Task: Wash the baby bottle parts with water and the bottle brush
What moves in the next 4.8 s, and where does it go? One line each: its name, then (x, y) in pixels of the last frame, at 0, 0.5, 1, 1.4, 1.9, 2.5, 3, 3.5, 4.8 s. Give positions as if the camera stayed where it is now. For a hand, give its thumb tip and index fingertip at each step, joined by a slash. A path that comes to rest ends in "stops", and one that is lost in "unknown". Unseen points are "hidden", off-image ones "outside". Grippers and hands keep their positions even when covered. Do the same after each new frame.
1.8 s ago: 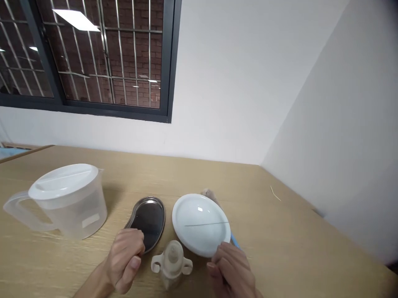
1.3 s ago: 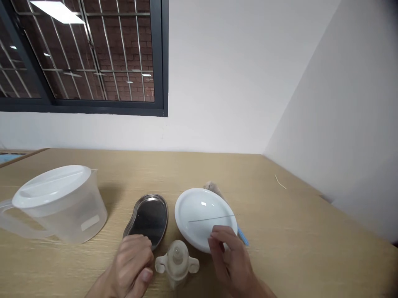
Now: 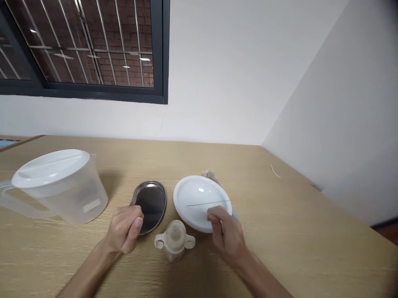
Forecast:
left hand: (139, 217)/(140, 231) (142, 218)/(143, 231) (142, 218)/(142, 232) (144, 218)/(141, 233) (147, 219)/(142, 235) (149, 219)/(143, 236) stops
right hand: (210, 219)/(210, 228) (235, 196)/(207, 197) (212, 213)/(210, 207) (209, 214)/(218, 210) (212, 209)/(221, 215) (205, 218)/(215, 222) (208, 216)/(217, 222) (209, 216)/(218, 220) (207, 228)/(214, 224)

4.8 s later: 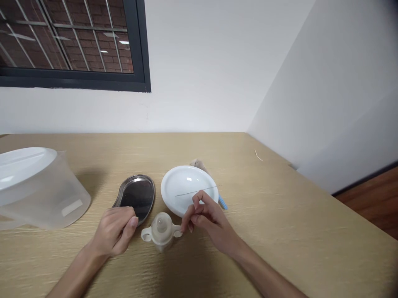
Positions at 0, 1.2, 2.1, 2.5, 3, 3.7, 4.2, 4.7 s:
left hand: (134, 217)/(129, 235) (133, 219)/(128, 236) (132, 219)/(128, 236) (137, 215)/(128, 235) (135, 209)/(130, 212) (125, 210)/(128, 222) (130, 233)/(134, 233) (133, 233)/(136, 232)
right hand: (192, 217)/(199, 211) (192, 216)/(192, 209) (193, 201)/(195, 221) (193, 206)/(193, 225) (191, 205)/(192, 206) (203, 202)/(205, 223) (204, 209)/(198, 208) (197, 216)/(199, 232)

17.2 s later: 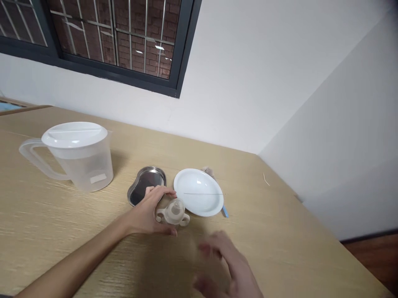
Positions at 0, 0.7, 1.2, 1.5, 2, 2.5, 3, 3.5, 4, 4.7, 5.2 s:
clear bottle cap: (177, 208) (177, 209) (174, 213) (174, 207) (173, 205) (184, 202) (214, 184) (207, 197) (204, 195) (195, 188) (195, 188)
left hand: (174, 236)/(176, 195) (172, 232)/(172, 209) (170, 236)/(170, 211) (169, 230)/(171, 209) (172, 233)/(170, 210) (173, 232)/(174, 210) (175, 235)/(177, 203) (173, 232)/(176, 201) (174, 231)/(177, 202) (174, 231)/(177, 204) (167, 226)/(176, 207)

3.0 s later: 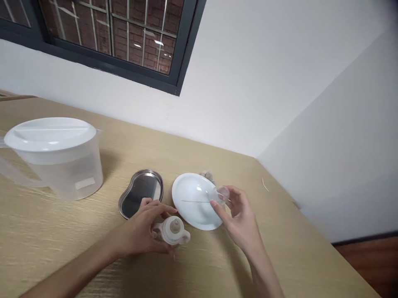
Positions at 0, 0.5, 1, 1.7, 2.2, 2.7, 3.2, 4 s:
clear bottle cap: (219, 196) (210, 212) (206, 208) (201, 206) stops
left hand: (173, 258)/(176, 215) (170, 252)/(174, 213) (171, 251)/(175, 215) (171, 251)/(175, 217) (163, 244)/(174, 221) (168, 253)/(175, 222) (166, 252)/(176, 216) (167, 250)/(175, 217)
right hand: (214, 201)/(223, 188) (202, 210)/(203, 203) (204, 206)/(206, 201) (199, 212)/(200, 204) (167, 239)/(178, 222) (188, 231)/(186, 202) (170, 246)/(180, 206) (177, 238)/(179, 206)

